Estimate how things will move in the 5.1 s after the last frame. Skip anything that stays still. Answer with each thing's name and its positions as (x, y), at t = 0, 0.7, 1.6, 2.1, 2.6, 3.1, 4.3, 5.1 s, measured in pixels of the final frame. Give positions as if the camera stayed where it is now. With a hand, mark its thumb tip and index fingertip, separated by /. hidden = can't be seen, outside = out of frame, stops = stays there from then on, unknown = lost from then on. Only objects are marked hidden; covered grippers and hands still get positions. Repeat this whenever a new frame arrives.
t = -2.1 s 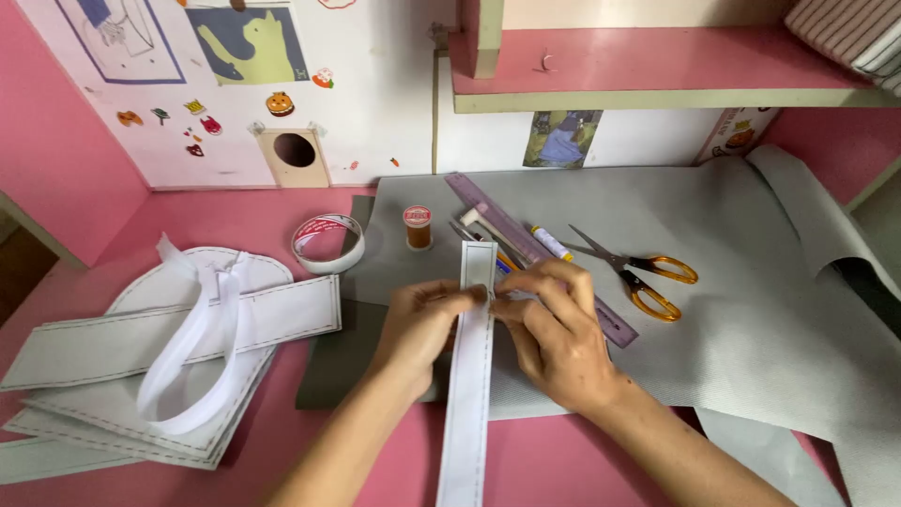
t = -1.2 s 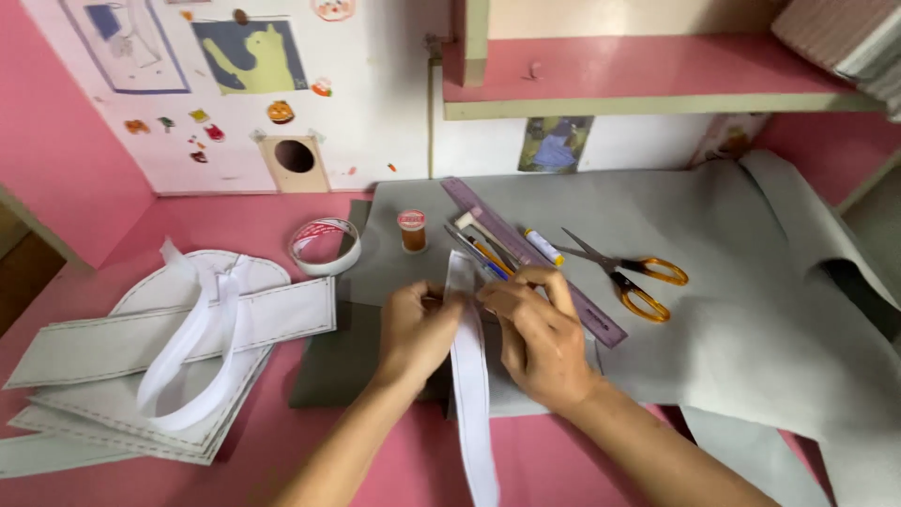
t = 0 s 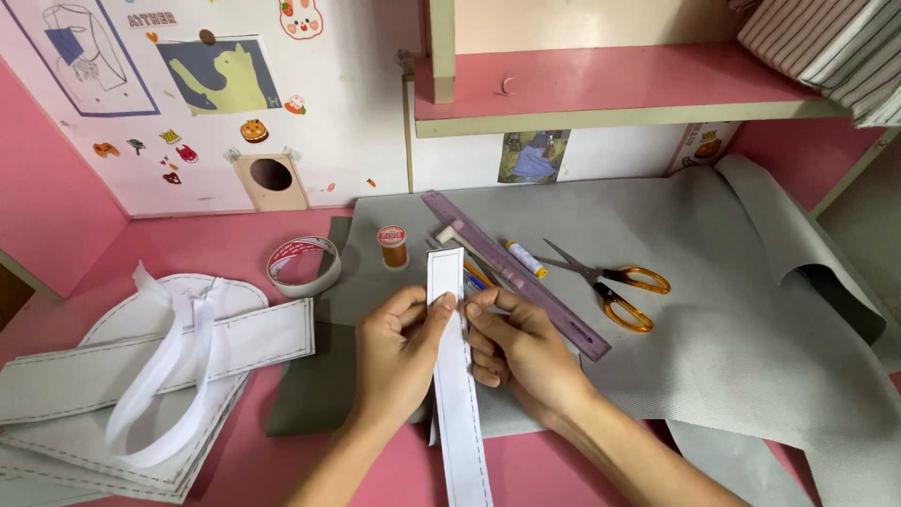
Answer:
white and gray fabric strip with dashed edges: (455, 386) (452, 385) (458, 377) (458, 381) (448, 383) (448, 383) (429, 378) (425, 379)
left hand: (451, 300)/(450, 317) (451, 302)/(443, 327) (455, 304)/(448, 329) (462, 309)/(459, 318) (456, 306)/(458, 319) (470, 319)/(458, 337) (450, 305)/(449, 318) (447, 297)/(433, 324)
right hand: (467, 308)/(476, 322) (468, 310)/(472, 326) (471, 314)/(474, 324) (473, 306)/(473, 317) (471, 306)/(464, 317) (486, 303)/(472, 297) (511, 286)/(516, 284) (465, 314)/(472, 327)

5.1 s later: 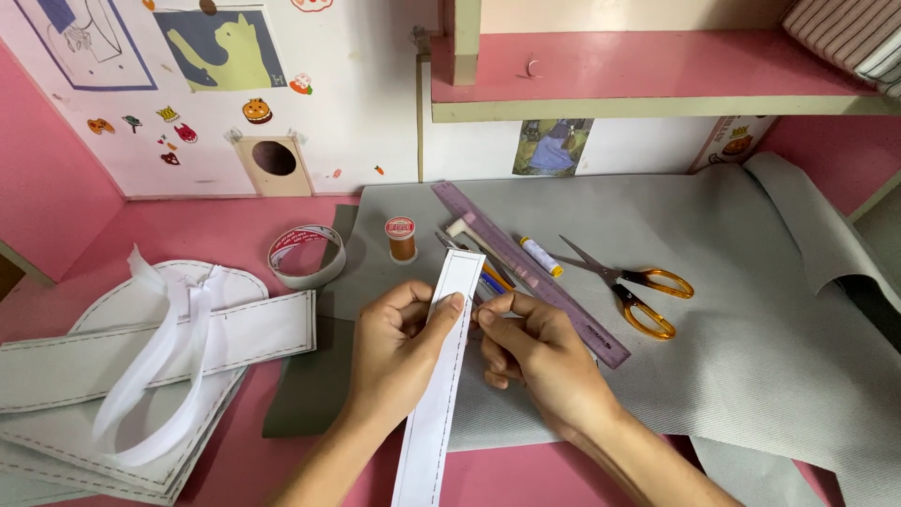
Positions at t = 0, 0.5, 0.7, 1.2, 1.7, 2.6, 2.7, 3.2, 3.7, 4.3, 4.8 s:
white and gray fabric strip with dashed edges: (434, 386) (436, 388) (437, 391) (461, 397) (422, 380) (409, 408) (408, 406) (408, 401) (436, 389) (448, 389) (453, 393)
sewing needle with thread: (473, 311) (475, 315) (476, 316) (480, 308) (485, 300) (461, 340) (461, 338) (460, 335) (467, 325) hidden hidden
left hand: (460, 298)/(444, 326) (464, 301)/(439, 333) (464, 301)/(440, 333) (474, 321)/(471, 329) (454, 294)/(454, 317) (468, 311)/(499, 403) (462, 305)/(428, 386) (477, 328)/(477, 393) (467, 295)/(464, 336) (486, 325)/(492, 329) (479, 313)/(491, 314)
right hand: (479, 316)/(486, 332) (481, 315)/(486, 335) (482, 316)/(486, 333) (487, 313)/(483, 330) (495, 304)/(492, 321) (472, 345)/(466, 352) (470, 342)/(464, 351) (472, 339)/(459, 347) (476, 328)/(472, 349) (495, 320)/(495, 331) (503, 308)/(493, 302)

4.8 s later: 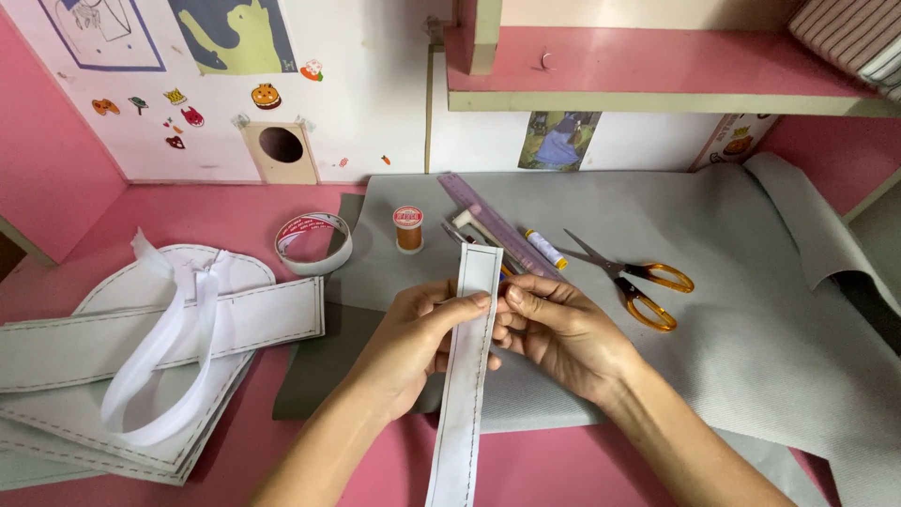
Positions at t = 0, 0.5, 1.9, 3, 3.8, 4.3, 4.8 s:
white and gray fabric strip with dashed edges: (463, 377) (456, 378) (443, 365) (430, 367) (452, 371) (456, 371) (447, 401)
sewing needle with thread: hidden hidden (505, 286) (465, 330) (480, 302) (483, 300) (485, 307)
left hand: (490, 299)/(501, 301) (496, 311)/(487, 319) (459, 281)/(434, 312) (443, 275)/(440, 293) (466, 283)/(462, 306) (470, 288)/(466, 308) (473, 301)/(479, 303)
right hand: (512, 296)/(502, 289) (493, 301)/(484, 316) (521, 277)/(518, 288) (475, 325)/(465, 324) (488, 307)/(469, 305) (488, 304)/(472, 306) (497, 306)/(484, 315)

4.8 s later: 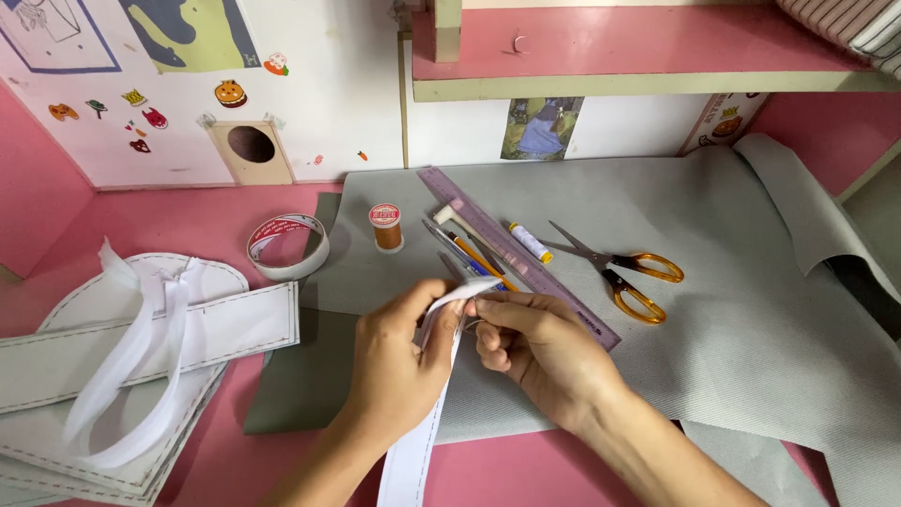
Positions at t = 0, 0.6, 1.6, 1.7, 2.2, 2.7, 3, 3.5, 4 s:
white and gray fabric strip with dashed edges: (427, 408) (427, 401) (430, 405) (428, 404) (409, 397) (397, 389) (403, 389) (413, 390) (418, 396)
sewing needle with thread: (466, 307) hidden (509, 277) (511, 280) (492, 272) (473, 277) (457, 305) stops
left hand: (451, 302)/(459, 303) (461, 298)/(465, 315) (489, 317)/(484, 332) (485, 315)/(479, 332) (466, 302)/(474, 305) (443, 288)/(441, 285) (437, 290)/(439, 292) (439, 286)/(441, 288) (445, 291)/(449, 289)
right hand: (479, 305)/(465, 315) (489, 289)/(481, 297) (520, 255)/(512, 268) (524, 251)/(519, 265) (505, 291)/(488, 271) (478, 297)/(458, 303) (469, 310)/(448, 313) (469, 307)/(447, 303) (470, 307)/(450, 305)

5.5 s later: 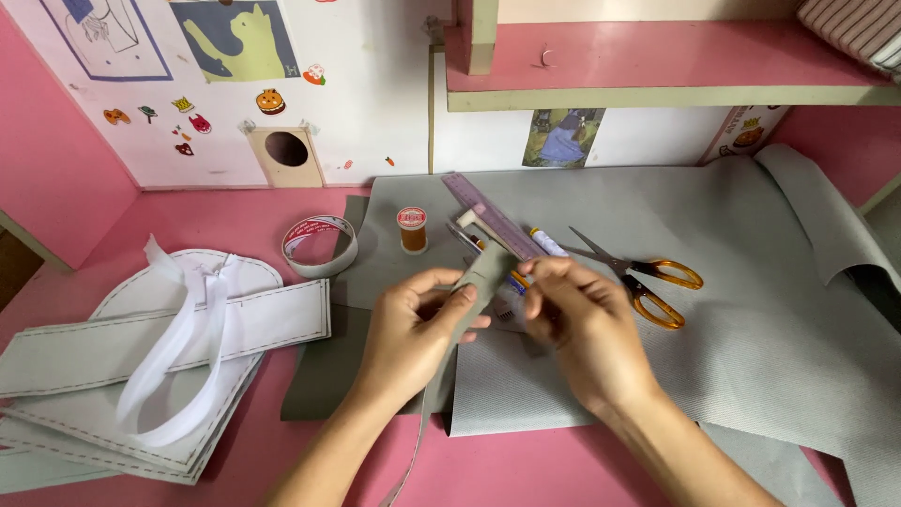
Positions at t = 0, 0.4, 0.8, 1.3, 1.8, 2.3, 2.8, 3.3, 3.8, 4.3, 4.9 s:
white and gray fabric strip with dashed edges: (438, 373) (446, 376) (442, 383) (435, 398) (431, 398) (430, 402) (413, 434) (434, 383) (466, 379) (454, 394) (456, 379)
sewing needle with thread: hidden (492, 292) (491, 295) (492, 295) (492, 295) (495, 295) hidden hidden hidden hidden (522, 260)
left hand: (474, 291)/(474, 287) (481, 294)/(477, 281) (485, 296)/(478, 284) (481, 300)/(482, 280) (481, 297)/(481, 279) (483, 303)/(486, 282) (486, 304)/(496, 289) (497, 312)/(495, 280) (493, 306)/(497, 300) (462, 308)/(469, 303) (471, 290)/(469, 289)
right hand: (539, 269)/(531, 289) (502, 295)/(480, 304) (500, 296)/(481, 306) (500, 298)/(478, 302) (497, 298)/(478, 303) (501, 298)/(483, 306) (509, 293)/(500, 299) (506, 301)/(493, 293) (510, 295)/(504, 306) (494, 314)/(489, 320) (524, 274)/(506, 262)

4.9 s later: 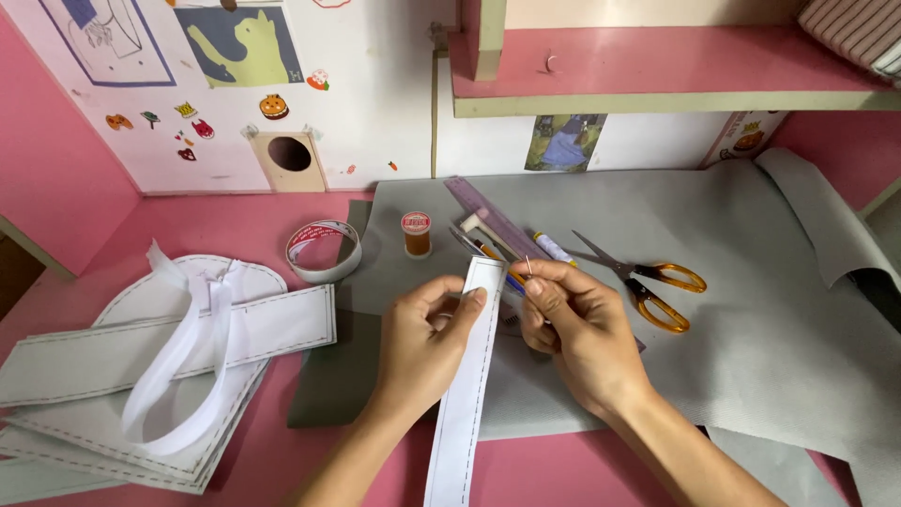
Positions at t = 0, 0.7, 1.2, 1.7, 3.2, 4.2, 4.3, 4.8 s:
white and gray fabric strip with dashed edges: (463, 387) (471, 384) (472, 383) (529, 396) (508, 394) (509, 397) (508, 397) (523, 407)
sewing needle with thread: (529, 268) (500, 295) (502, 296) (612, 230) (495, 303) (500, 306) (499, 306) hidden
left hand: (478, 298)/(475, 296) (486, 297)/(492, 299) (489, 293)/(491, 308) (532, 397)/(554, 381) (485, 300)/(469, 303) (482, 301)/(482, 304) (484, 302)/(484, 305) (495, 326)/(504, 316)
right hand: (531, 282)/(513, 270) (510, 299)/(503, 323) (508, 301)/(496, 315) (611, 240)/(605, 241) (504, 305)/(497, 328) (506, 307)/(487, 312) (507, 308)/(488, 313) (514, 317)/(524, 338)

